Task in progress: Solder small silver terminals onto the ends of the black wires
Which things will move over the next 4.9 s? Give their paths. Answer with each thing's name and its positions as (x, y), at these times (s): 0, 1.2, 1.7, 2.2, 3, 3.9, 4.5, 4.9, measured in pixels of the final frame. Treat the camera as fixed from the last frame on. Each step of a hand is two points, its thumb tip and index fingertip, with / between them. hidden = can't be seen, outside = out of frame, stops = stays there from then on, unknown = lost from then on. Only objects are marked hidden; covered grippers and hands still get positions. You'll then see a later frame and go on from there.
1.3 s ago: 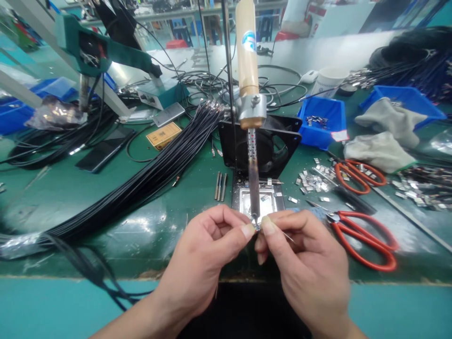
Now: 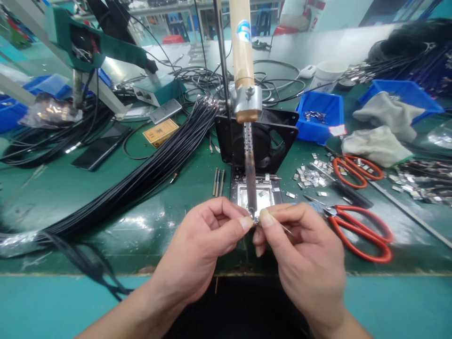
wire end with small silver terminal: (256, 219) (255, 221) (255, 221) (255, 221) (263, 242) (265, 302) (236, 302) (237, 279)
blue sponge: (307, 206) (307, 206) (307, 206) (307, 206) (307, 206) (301, 242) (250, 243) (283, 214)
thin solder wire: (285, 228) (283, 229) (284, 229) (284, 229) (310, 252) hidden hidden hidden
left hand: (257, 217)/(245, 231) (256, 218)/(244, 232) (257, 218)/(246, 230) (256, 219)/(245, 231) (259, 240)/(249, 255) (258, 315)/(255, 244) (232, 307)/(234, 246) (231, 285)/(233, 280)
right hand: (264, 217)/(269, 224) (262, 220)/(268, 227) (262, 218)/(267, 225) (262, 219)/(267, 228) (284, 240)/(286, 243) (324, 247)/(323, 251) (268, 249)/(269, 254) (303, 219)/(305, 224)

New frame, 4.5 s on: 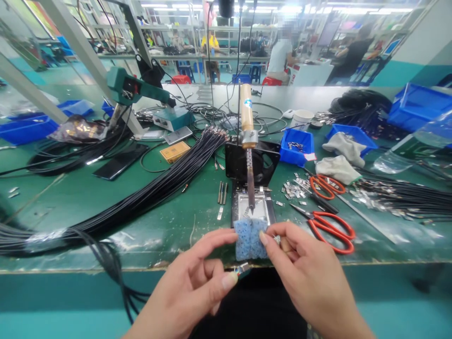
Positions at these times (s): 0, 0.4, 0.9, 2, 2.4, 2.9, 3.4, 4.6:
wire end with small silver terminal: (242, 269) (243, 253) (268, 264) (263, 253) (259, 238) (254, 221) (255, 215) (255, 215)
blue sponge: (250, 239) (276, 219) (286, 217) stops
left hand: (241, 267)/(239, 234) (239, 255)/(239, 257) (266, 264)/(266, 276) (264, 253)/(261, 263) (262, 240)/(253, 247) (256, 217)/(249, 232) (257, 214)/(248, 224) (256, 214)/(249, 222)
right hand: (264, 234)/(266, 242) (289, 216)/(292, 223) (272, 261)/(265, 270) (267, 245)/(267, 268) (262, 233)/(259, 252) (260, 219)/(257, 237) (259, 212)/(259, 233) (259, 211)/(260, 234)

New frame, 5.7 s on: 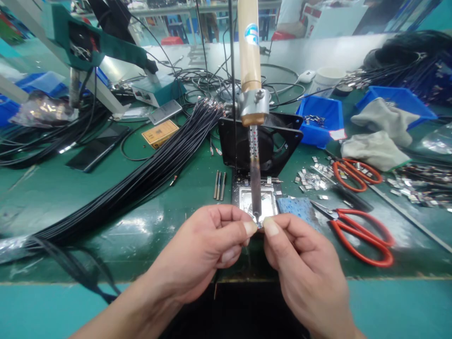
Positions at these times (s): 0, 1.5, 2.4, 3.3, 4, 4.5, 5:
wire end with small silver terminal: (260, 225) (257, 239) (257, 237) (259, 238) (258, 235) (258, 228) (259, 225)
left hand: (260, 225)/(250, 238) (255, 240)/(255, 251) (259, 233)/(253, 247) (257, 234)/(254, 244) (256, 229)/(252, 242) (257, 224)/(254, 239) (256, 220)/(253, 235)
right hand: (268, 221)/(267, 249) (265, 235)/(265, 260) (265, 235)/(260, 252) (268, 235)/(267, 262) (265, 231)/(266, 258) (264, 226)/(265, 254) (266, 222)/(265, 249)

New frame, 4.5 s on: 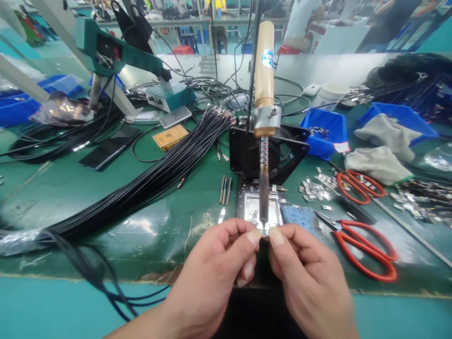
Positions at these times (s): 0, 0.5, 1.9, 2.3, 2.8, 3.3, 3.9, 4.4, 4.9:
left hand: (265, 228)/(261, 243) (264, 225)/(260, 239) (263, 230)/(258, 245) (263, 237)/(258, 246) (267, 238)/(263, 247) (267, 236)/(264, 245) (268, 239)/(262, 250) (268, 239)/(266, 250) (266, 234)/(264, 247)
right hand: (271, 231)/(271, 259) (273, 227)/(272, 254) (271, 234)/(265, 254) (271, 238)/(267, 258) (272, 240)/(268, 258) (273, 240)/(267, 258) (273, 241)/(264, 251) (271, 241)/(266, 253) (293, 250)/(288, 251)

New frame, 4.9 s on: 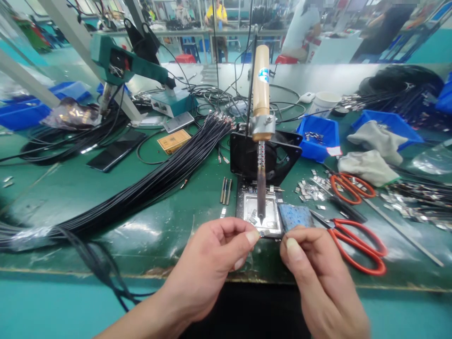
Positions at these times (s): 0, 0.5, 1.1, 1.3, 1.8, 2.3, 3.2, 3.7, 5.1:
left hand: (264, 228)/(262, 241) (263, 229)/(263, 241) (260, 225)/(262, 238) (261, 224)/(264, 237) (260, 224)/(261, 236) (260, 223)/(262, 236) (262, 223)/(263, 234) (262, 224)/(263, 236) (265, 238)/(261, 249)
right hand: (288, 244)/(284, 245) (275, 245)/(274, 249) (273, 245)/(272, 244) (272, 242)/(272, 242) (272, 239)/(271, 240) (271, 237)/(270, 239) (273, 239)/(272, 240) (273, 239)/(273, 241) (274, 238)/(276, 242)

